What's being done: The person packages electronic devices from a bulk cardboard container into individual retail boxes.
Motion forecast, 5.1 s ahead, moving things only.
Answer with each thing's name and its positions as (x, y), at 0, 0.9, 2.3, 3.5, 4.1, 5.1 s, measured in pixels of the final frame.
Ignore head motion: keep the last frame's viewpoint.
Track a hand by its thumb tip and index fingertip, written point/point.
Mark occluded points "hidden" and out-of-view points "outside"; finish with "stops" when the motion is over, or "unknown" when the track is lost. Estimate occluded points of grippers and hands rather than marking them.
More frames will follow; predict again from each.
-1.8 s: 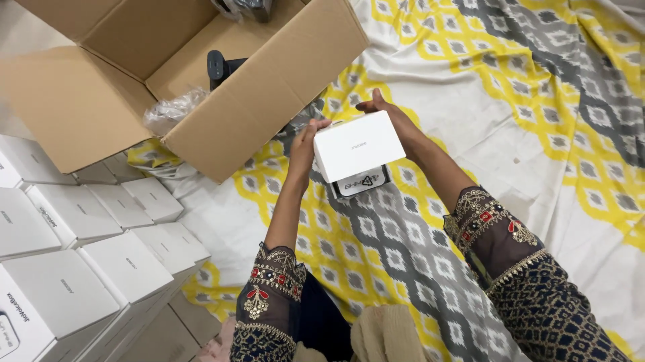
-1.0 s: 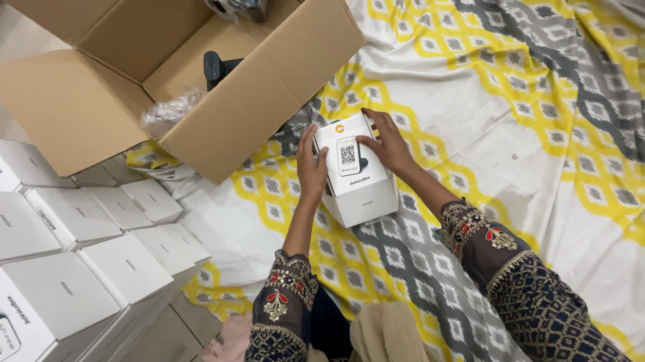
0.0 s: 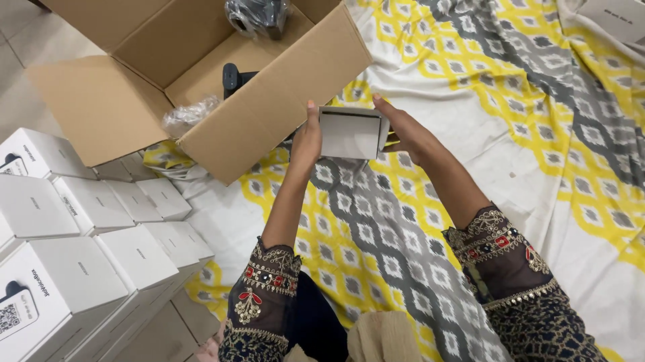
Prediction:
white retail box with QR device picture: (351, 134) (337, 121) (337, 136) (160, 116) outside outside
left hand: (311, 102)/(312, 110) (295, 91)/(304, 104) (322, 133)/(304, 114) (105, 103)/(117, 118) outside outside
right hand: (377, 95)/(372, 114) (360, 83)/(366, 92) (356, 141)/(368, 106) (188, 92)/(229, 72) outside outside

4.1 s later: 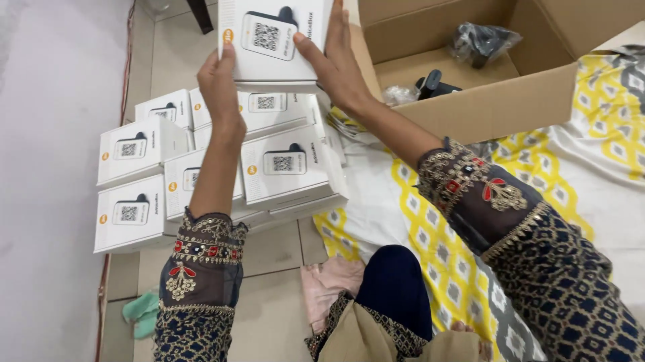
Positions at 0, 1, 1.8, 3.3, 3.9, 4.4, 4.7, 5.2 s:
white retail box with QR device picture: (274, 42) (209, 96) (223, 82) (264, 64) hidden hidden hidden hidden
large brown cardboard carton: (469, 65) (469, 65) (469, 65) (487, 51) (485, 47) (480, 49) (545, 47) (545, 47)
left hand: (225, 45)/(242, 45) (198, 106)/(185, 95) (221, 88)/(199, 80) (469, 109)/(484, 86) (430, 94)/(458, 67) (428, 90)/(451, 52) (479, 131)/(466, 116) outside
right hand: (296, 40)/outside (222, 98)/(226, 81) (282, 92)/(313, 64) (525, 81)/(535, 93) (481, 107)/(470, 64) (464, 99)/(461, 53) (486, 117)/(490, 83) (597, 197)/(573, 175)

